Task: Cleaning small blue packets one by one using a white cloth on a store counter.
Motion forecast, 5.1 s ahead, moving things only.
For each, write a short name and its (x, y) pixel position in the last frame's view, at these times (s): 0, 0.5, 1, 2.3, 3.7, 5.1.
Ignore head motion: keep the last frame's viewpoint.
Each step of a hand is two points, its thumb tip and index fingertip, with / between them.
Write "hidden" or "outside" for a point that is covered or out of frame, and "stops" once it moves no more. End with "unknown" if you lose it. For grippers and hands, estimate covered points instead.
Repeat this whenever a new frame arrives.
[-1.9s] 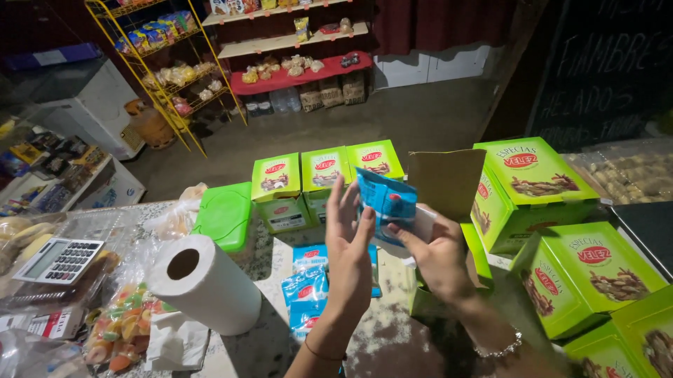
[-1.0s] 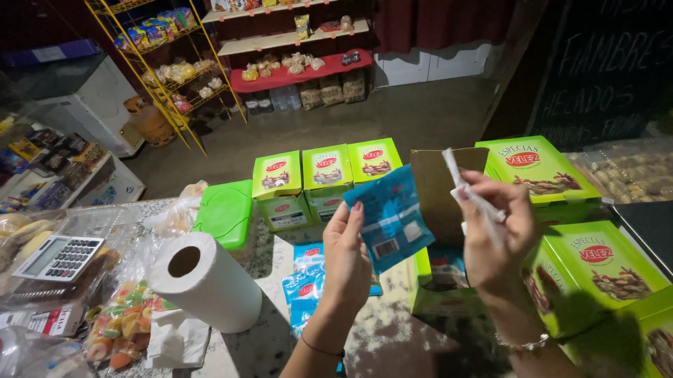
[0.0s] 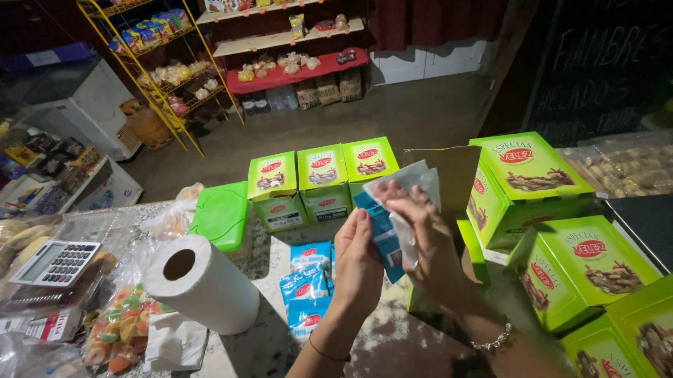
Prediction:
white cloth: (406, 197) (423, 216) (392, 210) (416, 202) (356, 241) (404, 238)
small blue packet: (383, 233) (383, 221) (366, 217) (367, 219) (329, 204) (376, 223)
left hand: (365, 213)/(381, 218) (345, 208)/(366, 200) (345, 209)/(361, 188) (334, 198)/(358, 200) (287, 199)/(339, 181) (314, 232)/(353, 181)
right hand: (395, 231)/(392, 207) (427, 211)/(420, 194) (377, 243)/(368, 211) (413, 205)/(416, 193) (352, 286)/(332, 263) (368, 263)/(383, 203)

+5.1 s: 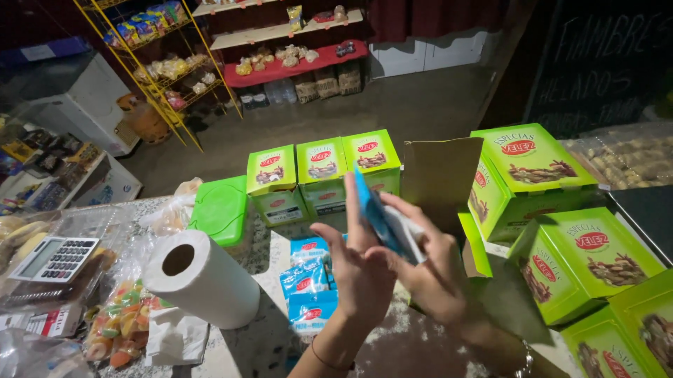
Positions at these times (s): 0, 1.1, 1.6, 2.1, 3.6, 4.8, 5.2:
white cloth: (406, 232) (446, 225) (429, 217) (485, 223) (397, 197) (397, 191) (391, 190)
small blue packet: (376, 217) (442, 260) (442, 260) (442, 260) hidden hidden hidden
small blue packet: (311, 320) (311, 320) (311, 320) (319, 315) (324, 200) (336, 219) (328, 224)
left hand: (314, 227)/(353, 174) (328, 200)/(334, 176) (362, 253)/(360, 221) (337, 320)/(303, 286) (370, 197)/(381, 202) (352, 204)/(394, 182) (360, 200)/(402, 187)
right hand: (370, 258)/(384, 197) (482, 237)/(438, 208) (442, 220)/(413, 198) (482, 232)/(473, 214) (391, 228)/(375, 199) (381, 227)/(375, 194) (367, 246)/(371, 196)

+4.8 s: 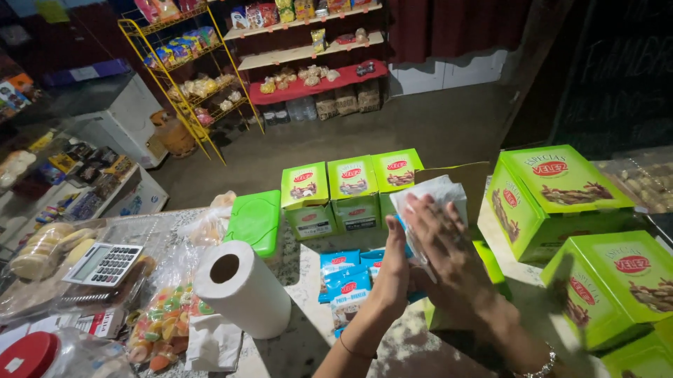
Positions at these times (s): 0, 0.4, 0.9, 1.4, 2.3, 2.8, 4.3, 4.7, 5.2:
white cloth: (431, 210) (425, 209) (478, 201) (422, 232) (405, 242) (418, 229) (431, 223) (425, 251) (458, 246)
small blue packet: (410, 236) (407, 242) (433, 248) (403, 217) (382, 216) (378, 220) (362, 221) (388, 230) (431, 227)
left hand: (390, 222)/(426, 201) (398, 218)/(435, 206) (396, 213)/(425, 192) (366, 207)/(409, 199) (340, 202)/(379, 178) (337, 203)/(375, 178) (310, 194)/(365, 191) (352, 209)/(372, 181) (402, 213)/(385, 180)
right hand: (414, 245)/(410, 212) (400, 262)/(406, 214) (485, 210)/(480, 177) (415, 277)/(391, 233) (417, 274)/(374, 243) (409, 264)/(389, 222) (426, 251)/(413, 241) (415, 254)/(402, 215) (423, 240)/(408, 229)

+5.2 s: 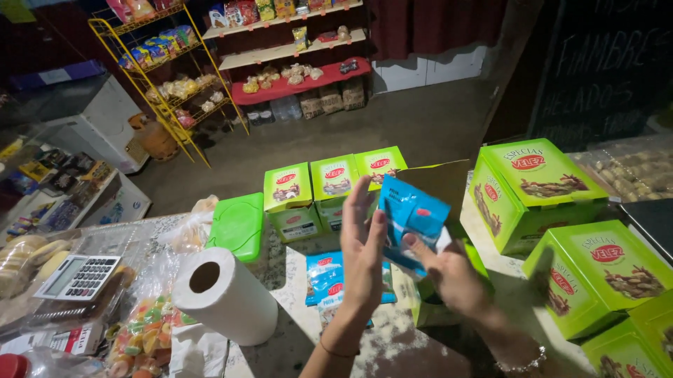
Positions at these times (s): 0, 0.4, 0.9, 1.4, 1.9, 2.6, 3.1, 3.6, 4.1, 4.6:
white cloth: (443, 242) (446, 235) (466, 214) (397, 233) (401, 225) (435, 209) (397, 233) (428, 213) (448, 205) (384, 239)
small blue packet: (411, 225) (398, 242) (391, 226) (417, 218) (419, 214) (400, 231) (386, 215) (393, 226) (396, 225) (380, 211)
left hand: (383, 212)/(367, 178) (379, 211)/(399, 224) (343, 203)/(378, 183) (349, 216)/(399, 207) (360, 212)/(405, 201) (360, 205)/(390, 182) (352, 202)/(383, 177) (345, 201)/(371, 176) (364, 206)/(386, 209) (342, 203)/(371, 178)
right hand: (408, 237)/(393, 226) (398, 255)/(407, 237) (462, 207)/(464, 195) (404, 236)/(380, 220) (399, 247)/(385, 227) (437, 256)/(430, 193) (392, 265)/(377, 237) (428, 245)/(421, 218) (431, 210)/(438, 201) (383, 273)/(371, 254)

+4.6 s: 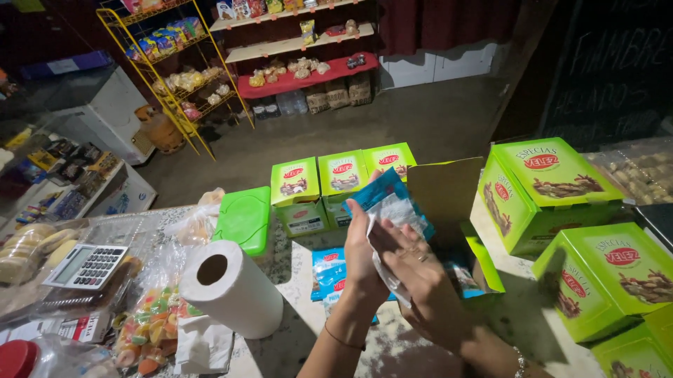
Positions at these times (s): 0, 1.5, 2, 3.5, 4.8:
white cloth: (392, 236) (388, 243) (383, 249) (436, 234) (458, 225)
small blue packet: (389, 208) (373, 206) (375, 209) (391, 223) (459, 276)
left hand: (351, 199)/(380, 175) (334, 195)/(358, 169) (318, 175)/(364, 177) (362, 218)/(362, 178) (302, 194)/(352, 175)
right hand: (391, 271)/(379, 251) (380, 283)/(372, 253) (376, 277)/(360, 269) (430, 242)/(409, 235) (466, 232)/(463, 229)

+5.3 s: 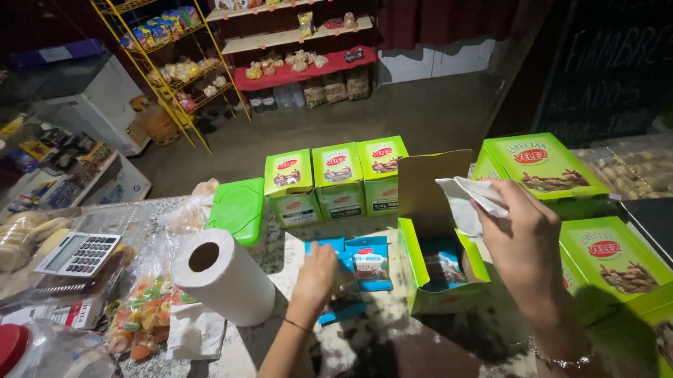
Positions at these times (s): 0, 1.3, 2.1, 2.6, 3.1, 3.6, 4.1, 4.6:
white cloth: (469, 203) (455, 196) (402, 203) (395, 209) (421, 192) (415, 203) (414, 208) (393, 220)
small blue packet: (343, 294) (388, 241) (378, 247) (397, 219) (395, 236) (376, 229) (378, 227) (370, 202)
left hand: (327, 269)/(331, 266) (378, 210)/(379, 221) (363, 202)/(414, 197) (355, 200)/(409, 198) (395, 195)/(416, 194) (354, 192)/(387, 170) (352, 191)/(387, 172) (345, 191)/(381, 171)
right hand: (475, 205)/(483, 183) (462, 192)/(470, 183) (406, 245)/(402, 218) (390, 248)/(388, 222) (422, 228)/(408, 183) (422, 233)/(397, 198) (419, 233)/(395, 206) (396, 271)/(375, 223)

